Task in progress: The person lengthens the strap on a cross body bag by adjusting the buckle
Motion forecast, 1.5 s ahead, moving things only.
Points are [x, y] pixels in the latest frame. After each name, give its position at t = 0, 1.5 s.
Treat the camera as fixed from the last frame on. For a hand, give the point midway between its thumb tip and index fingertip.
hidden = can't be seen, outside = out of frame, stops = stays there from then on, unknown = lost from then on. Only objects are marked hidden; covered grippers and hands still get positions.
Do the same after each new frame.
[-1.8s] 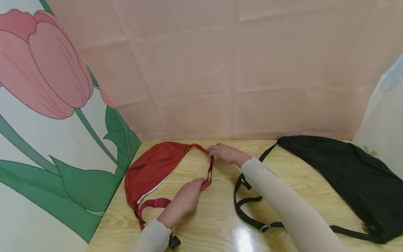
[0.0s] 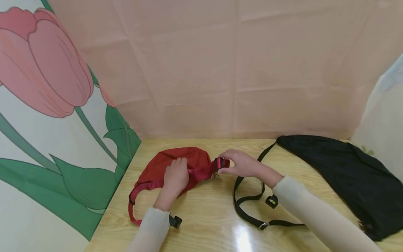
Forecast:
left hand: [193, 168] [220, 170]

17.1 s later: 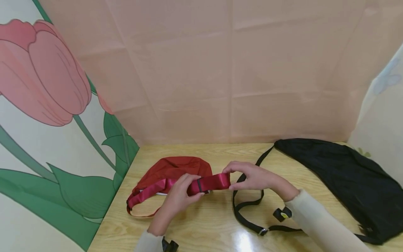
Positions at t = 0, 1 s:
right hand: [233, 183] [224, 172]

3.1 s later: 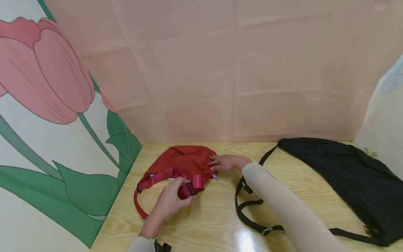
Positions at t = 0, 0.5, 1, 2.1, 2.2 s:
right hand: [217, 167] [218, 165] [218, 166] [210, 178] [211, 178]

